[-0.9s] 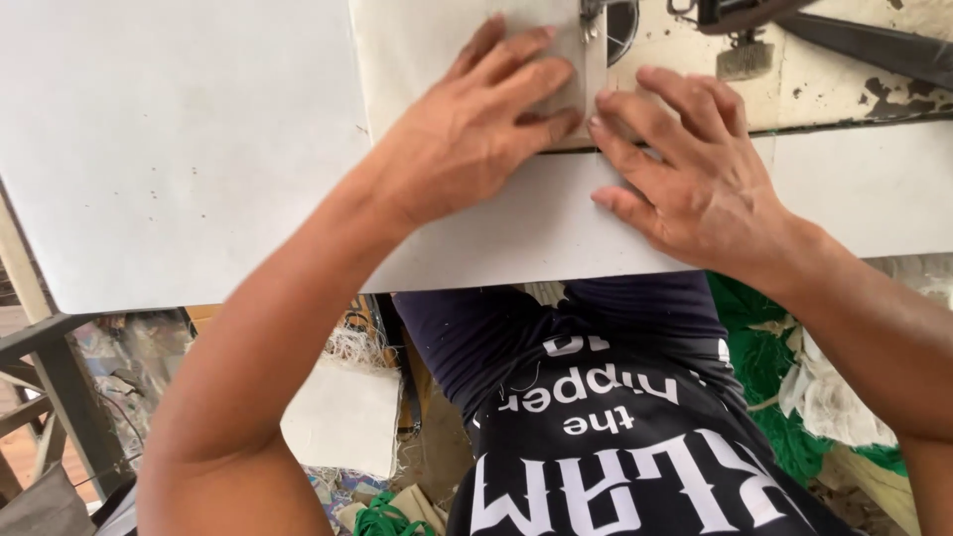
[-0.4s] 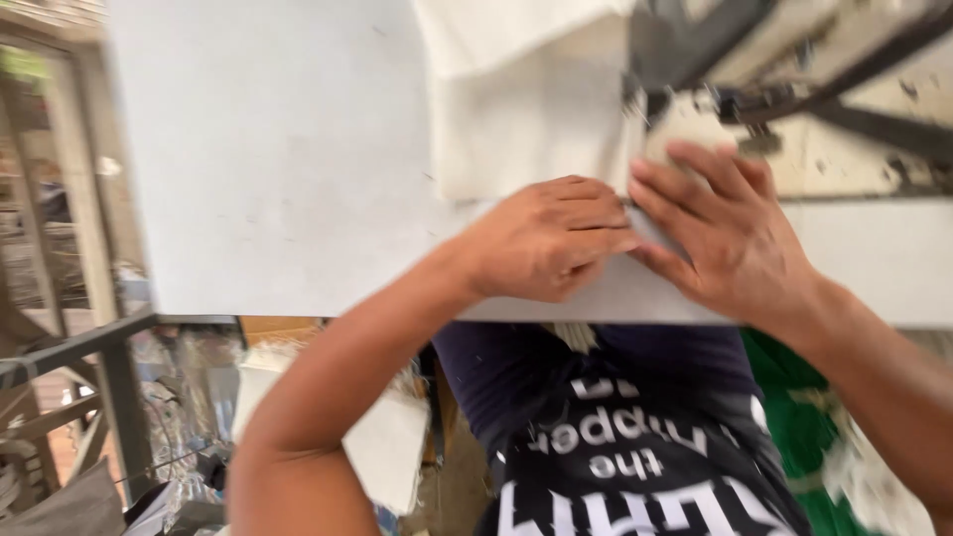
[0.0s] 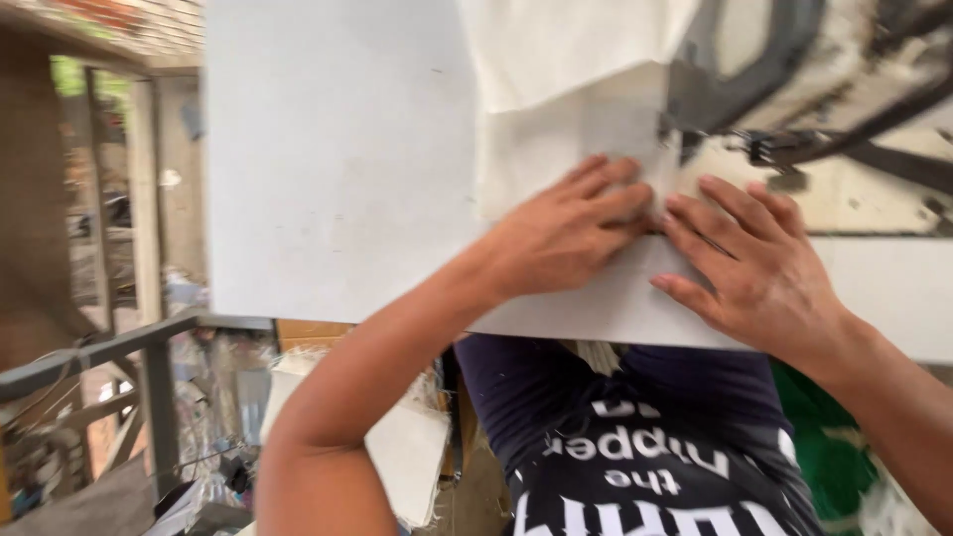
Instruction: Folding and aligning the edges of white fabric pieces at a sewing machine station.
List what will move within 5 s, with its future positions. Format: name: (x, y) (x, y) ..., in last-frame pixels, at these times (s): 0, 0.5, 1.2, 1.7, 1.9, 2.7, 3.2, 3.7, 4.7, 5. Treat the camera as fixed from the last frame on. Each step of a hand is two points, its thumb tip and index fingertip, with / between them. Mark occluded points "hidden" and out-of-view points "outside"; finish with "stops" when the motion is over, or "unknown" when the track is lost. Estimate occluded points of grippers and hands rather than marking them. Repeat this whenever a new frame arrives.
white fabric piece with folded edge: (569, 146) (562, 124) (586, 120) stops
white rectangular fabric piece: (399, 450) (399, 450) (399, 450) (354, 447) (350, 452) (365, 452) (352, 478) (263, 350) (456, 285) (474, 283)
left hand: (625, 242)/(651, 224) (637, 206)/(656, 174) (360, 417)/(354, 410) (429, 461)/(408, 449) (447, 471)/(410, 444) (370, 463)/(380, 456) (309, 482)/(286, 486) (406, 365)/(419, 301) (441, 356)/(445, 332) (441, 361)/(447, 352)
right hand: (657, 275)/(666, 219) (663, 239)/(665, 169) (681, 216)/(689, 149) (684, 297)/(682, 263) (674, 288)/(673, 259) (678, 308)/(670, 285) (671, 305)/(663, 283) (674, 302)/(675, 257) (575, 347)/(564, 310) (626, 355)/(626, 329)

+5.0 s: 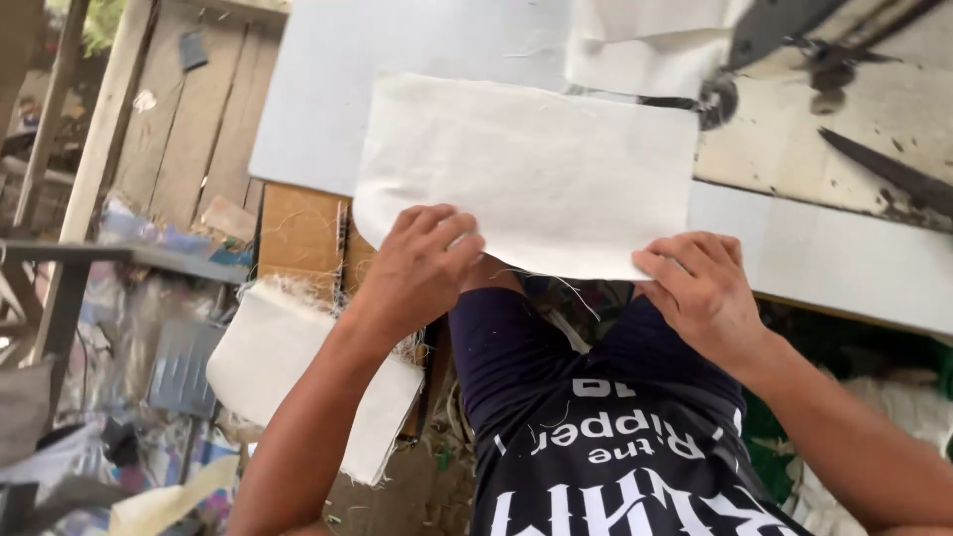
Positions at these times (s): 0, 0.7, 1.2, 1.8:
white rectangular fabric piece: (529, 176) (564, 157) (570, 149) (578, 146)
left hand: (474, 249)/(479, 246) (588, 241)/(593, 219) (604, 239)/(610, 201) (557, 199)/(566, 156)
right hand: (636, 280)/(641, 256) (674, 246)/(672, 230) (668, 243)/(668, 232) (631, 243)/(663, 201)

